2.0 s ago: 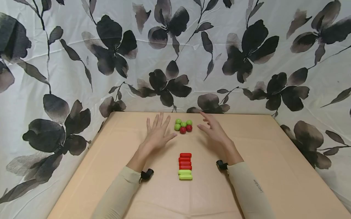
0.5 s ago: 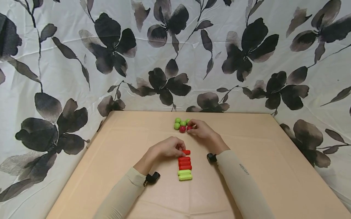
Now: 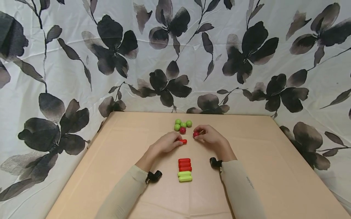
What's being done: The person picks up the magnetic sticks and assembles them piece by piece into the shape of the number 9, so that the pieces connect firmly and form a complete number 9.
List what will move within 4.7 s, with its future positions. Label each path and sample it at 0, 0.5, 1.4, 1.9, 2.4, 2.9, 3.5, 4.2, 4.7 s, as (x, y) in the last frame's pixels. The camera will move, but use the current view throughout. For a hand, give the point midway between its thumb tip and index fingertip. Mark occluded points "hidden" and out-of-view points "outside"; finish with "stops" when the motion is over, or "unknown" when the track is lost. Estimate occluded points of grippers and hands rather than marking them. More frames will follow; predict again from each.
red magnetic stick: (183, 141) (185, 136) (187, 136) stops
left hand: (181, 143) (183, 138) (185, 137) (182, 130) (183, 133) (180, 137) (180, 136) (180, 136) (183, 140)

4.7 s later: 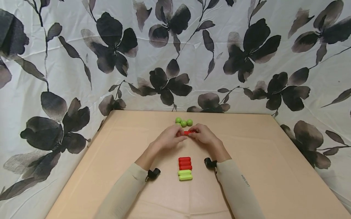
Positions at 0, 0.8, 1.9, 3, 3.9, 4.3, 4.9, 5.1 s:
red magnetic stick: (185, 159) (186, 156) (177, 141) stops
green magnetic ball: (178, 125) (178, 125) (178, 125) (178, 125) (177, 125) (173, 123) (176, 148) (175, 148)
left hand: (183, 139) (183, 159) (177, 143) (174, 137) (177, 127) (174, 126) (176, 151) (176, 152)

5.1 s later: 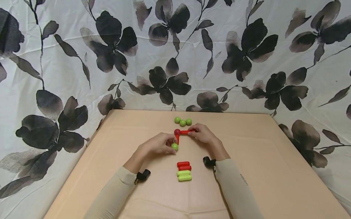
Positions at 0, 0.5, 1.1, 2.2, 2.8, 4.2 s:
right hand: (187, 133) (185, 130) (173, 137) (173, 137) (173, 137) (182, 125)

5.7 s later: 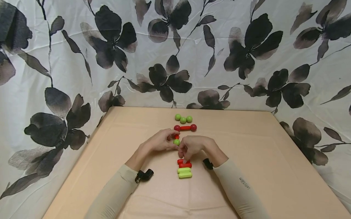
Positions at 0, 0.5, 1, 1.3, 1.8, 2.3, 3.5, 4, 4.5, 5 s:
red magnetic stick: (183, 162) (182, 159) (185, 150) (186, 141) stops
green magnetic ball: (189, 119) (189, 119) (189, 119) (189, 119) (189, 119) (189, 119) (189, 119) (191, 120) (191, 120) (195, 134)
right hand: (181, 162) (182, 160) (187, 152) (187, 145) (184, 146) (184, 144) (188, 118) (189, 120) (189, 119) (192, 135)

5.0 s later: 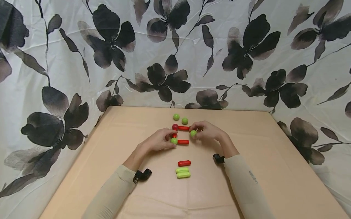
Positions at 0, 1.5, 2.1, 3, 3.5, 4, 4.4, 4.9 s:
red magnetic stick: (184, 163) (184, 163) (184, 163) (186, 146) (193, 132) stops
green magnetic ball: (194, 133) (192, 143) hidden hidden (192, 142) stops
right hand: (191, 135) (190, 144) (188, 148) (182, 146) (192, 128) stops

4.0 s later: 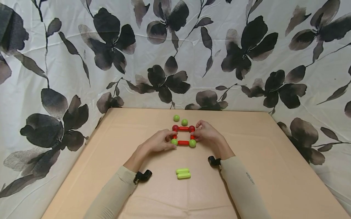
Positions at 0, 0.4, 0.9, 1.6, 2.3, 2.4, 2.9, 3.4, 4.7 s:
lime green magnetic stick: (183, 172) (183, 172) (183, 172) (183, 172) (182, 169) (183, 170) (187, 155) (195, 151) (193, 150)
right hand: (193, 131) (192, 133) (192, 131) (181, 162) (180, 168) (181, 169) (184, 154) (193, 146) (193, 147)

